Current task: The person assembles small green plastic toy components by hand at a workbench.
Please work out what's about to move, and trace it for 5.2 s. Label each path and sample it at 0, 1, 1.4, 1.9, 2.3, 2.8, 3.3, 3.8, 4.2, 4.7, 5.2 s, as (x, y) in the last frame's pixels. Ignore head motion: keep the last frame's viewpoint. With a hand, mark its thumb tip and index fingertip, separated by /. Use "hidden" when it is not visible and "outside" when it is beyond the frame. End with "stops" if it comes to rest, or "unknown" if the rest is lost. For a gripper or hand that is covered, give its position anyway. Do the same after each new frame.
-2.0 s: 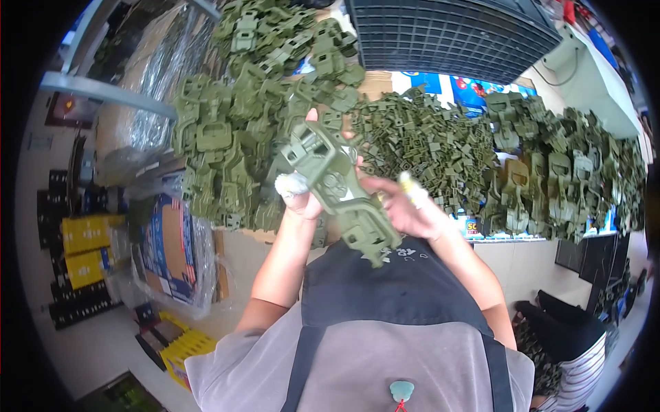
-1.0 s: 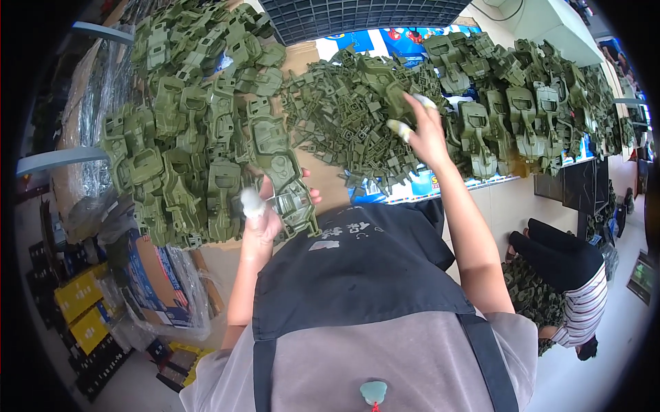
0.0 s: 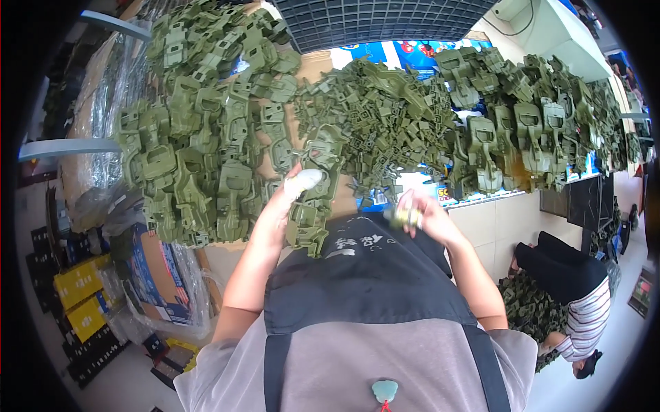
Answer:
green toy car body half (first, receives clips): (315, 191) (334, 217) (334, 222) (323, 196) (326, 199) (338, 205) (336, 209) (303, 167) (309, 160) (308, 167) (329, 172)
green toy car body half (first, mating side): (400, 93) (400, 93) (400, 93) (400, 93) (400, 93) (400, 93) (400, 93) (395, 81) (403, 78) (306, 153) (329, 163)
small green plastic clip: (398, 217) (369, 194) (365, 209) hidden hidden hidden hidden hidden hidden hidden hidden
small green plastic clip: hidden hidden hidden (404, 168) (407, 173) (351, 232) (346, 236) hidden hidden hidden hidden
left hand: (311, 176)/(317, 163) (349, 217)/(360, 188) (348, 224)/(358, 202) (320, 176)/(324, 170) (321, 169)/(332, 169) (346, 173)/(349, 169) (338, 186)/(342, 179) (291, 158)/(293, 140) (306, 158)/(290, 136) (323, 161)/(297, 138) (303, 181)/(238, 148)
right hand: (402, 214)/(399, 205) (389, 206)/(371, 193) (381, 219)/(369, 204) (408, 180)/(404, 164) (412, 180)/(411, 173) (374, 232)/(351, 226) (362, 238)/(350, 235) (417, 110)/(418, 84) (418, 112)/(430, 105) (350, 201)/(341, 157) (377, 191)/(372, 150)

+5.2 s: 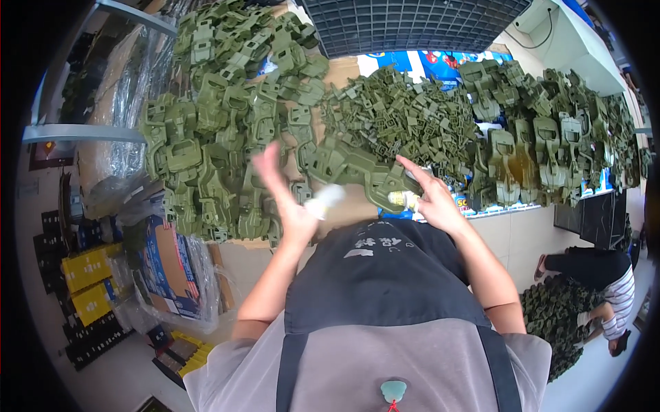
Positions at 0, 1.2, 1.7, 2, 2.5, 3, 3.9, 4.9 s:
green toy car body half (first, receives clips): (356, 177) (380, 220) (379, 224) (384, 187) (379, 205) (395, 209) (522, 153) (510, 145)
green toy car body half (first, mating side): (359, 168) (380, 212) (380, 216) (389, 177) (389, 200) (403, 198) (530, 149) (518, 142)
green toy car body half (second, receives clips): hidden hidden hidden hidden hidden hidden (250, 127) (347, 186)
left hand: (333, 184)/(271, 146) (363, 239)/(360, 194) (360, 236)/(364, 198) (367, 221)/(322, 150) (366, 228)/(358, 166) (367, 228)/(340, 159) (274, 133)/(249, 113) (343, 218)/(320, 168)
right hand: (402, 200)/(400, 159) (419, 223)/(416, 180) (396, 221)/(359, 189) (413, 189)/(397, 145) (403, 223)/(400, 170) (429, 229)/(439, 182) (531, 192)/(552, 167) (375, 222)/(387, 161)

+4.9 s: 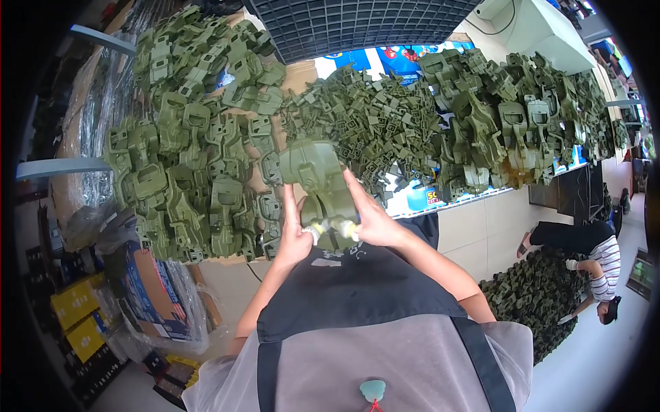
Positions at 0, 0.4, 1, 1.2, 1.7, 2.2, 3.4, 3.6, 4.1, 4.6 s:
green toy car body half (second, receives clips): (311, 194) (276, 190) (305, 203) (317, 209) (320, 220) (326, 232) (334, 214) (338, 218) (330, 224) (297, 184)
green toy car body half (second, mating side): (330, 187) (355, 114) (359, 121) (359, 121) (359, 121) (359, 121) (359, 121) (359, 121) (359, 121) (365, 116)
small green plastic clip: hidden hidden (387, 168) (352, 175) (351, 191) (351, 211) hidden hidden hidden hidden
left hand: (312, 225)/(284, 179) (256, 190)/(285, 173) (294, 183)/(310, 169) (324, 204)/(327, 166) (330, 220)/(340, 182) (340, 236)/(346, 211) (331, 187)/(340, 182) (342, 190)/(346, 182) (332, 197)/(333, 187) (291, 174)/(275, 155)
right hand: (343, 225)/(348, 164) (366, 146)/(371, 116) (389, 172)/(388, 160) (376, 193)/(364, 179) (383, 203)/(356, 187) (376, 218)/(355, 209) (378, 239)/(351, 236) (374, 243)/(350, 242) (365, 245)/(347, 245) (380, 153)/(388, 122)

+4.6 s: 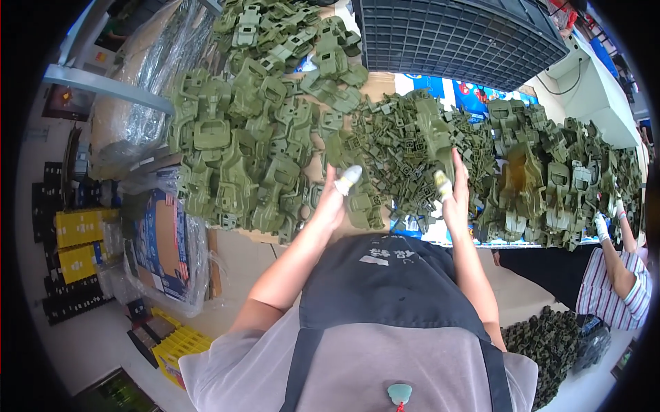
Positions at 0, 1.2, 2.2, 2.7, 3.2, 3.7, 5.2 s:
green toy car body half (second, receives clips): (356, 183) (392, 223) (389, 235) (388, 240) (397, 201) (417, 206) (524, 171)
green toy car body half (second, mating side): (436, 139) (403, 218) (392, 226) (390, 231) (410, 196) (421, 197) (532, 169)
green toy car body half (third, receives clips): (331, 134) (331, 134) (331, 134) (331, 134) (331, 134) (331, 134) (394, 163)
left hand: (355, 172)/(340, 150) (383, 232)/(418, 198) (366, 249)/(370, 203) (368, 247)/(381, 210) (396, 204)/(392, 161) (375, 236)/(364, 148) (342, 172)/(377, 162)
right hand: (440, 177)/(454, 151) (426, 236)/(415, 202) (409, 241)/(413, 199) (402, 236)/(376, 203) (414, 212)/(433, 169) (458, 230)/(470, 185) (409, 188)/(397, 169)

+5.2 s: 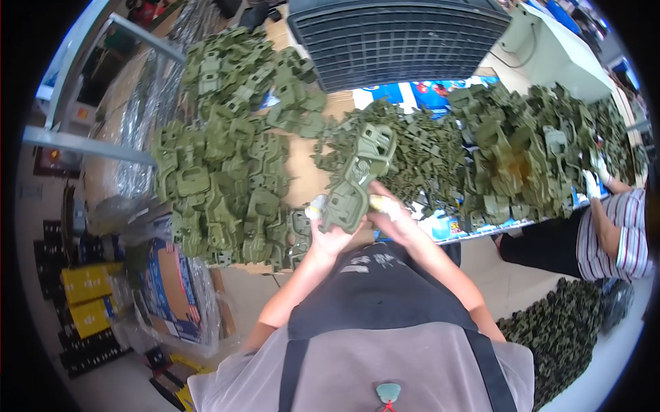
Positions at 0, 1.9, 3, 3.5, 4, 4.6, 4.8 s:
green toy car body half (third, receives clips): (359, 177) (342, 229) (323, 210) (339, 227) (357, 237) (348, 242) (307, 217)
small green plastic clip: hidden hidden (391, 162) (378, 211) (367, 263) (357, 265) hidden
left hand: (314, 195)/(344, 180) (351, 219)/(361, 198) (319, 192)/(327, 186) (328, 196)/(350, 199) (364, 210)/(371, 207) (338, 218)/(350, 215) (292, 203)/(297, 197)
right hand: (378, 197)/(367, 182) (400, 217)/(381, 203) (394, 169)/(392, 159) (390, 217)/(382, 203) (394, 263)/(369, 257) (379, 262)/(360, 259) (364, 207)/(351, 174)

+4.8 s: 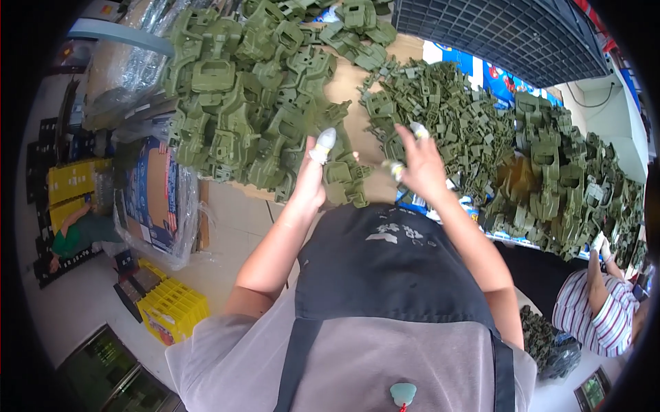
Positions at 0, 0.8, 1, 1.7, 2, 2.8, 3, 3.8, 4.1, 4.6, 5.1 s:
green toy car body half (third, receives clips): (338, 154) (369, 150) (370, 153) (374, 154) (345, 142) (400, 210) (400, 213) (401, 216) (401, 216) (406, 206) (408, 215)
green toy car body half (third, mating side): (384, 124) (376, 136) (378, 139) (385, 142) (358, 136) (409, 204) (408, 206) (408, 209) (408, 209) (412, 198) (412, 206)
left hand: (328, 135)/(331, 128) (383, 152)/(360, 117) (383, 156)/(360, 120) (388, 156)/(365, 122) (345, 141)/(344, 127) (382, 212)/(421, 187) (382, 215)/(422, 192) (382, 212)/(420, 191) (388, 219)/(420, 188) (384, 219)/(395, 175) (373, 217)/(406, 184)
right hand: (400, 165)/(401, 126) (395, 196)/(409, 150) (397, 201)/(410, 149) (396, 207)/(416, 153) (388, 184)/(401, 139) (434, 227)/(424, 197) (419, 226)/(419, 198) (422, 228)/(419, 199) (415, 225)/(414, 198) (421, 223)/(435, 174) (428, 217)/(401, 176)

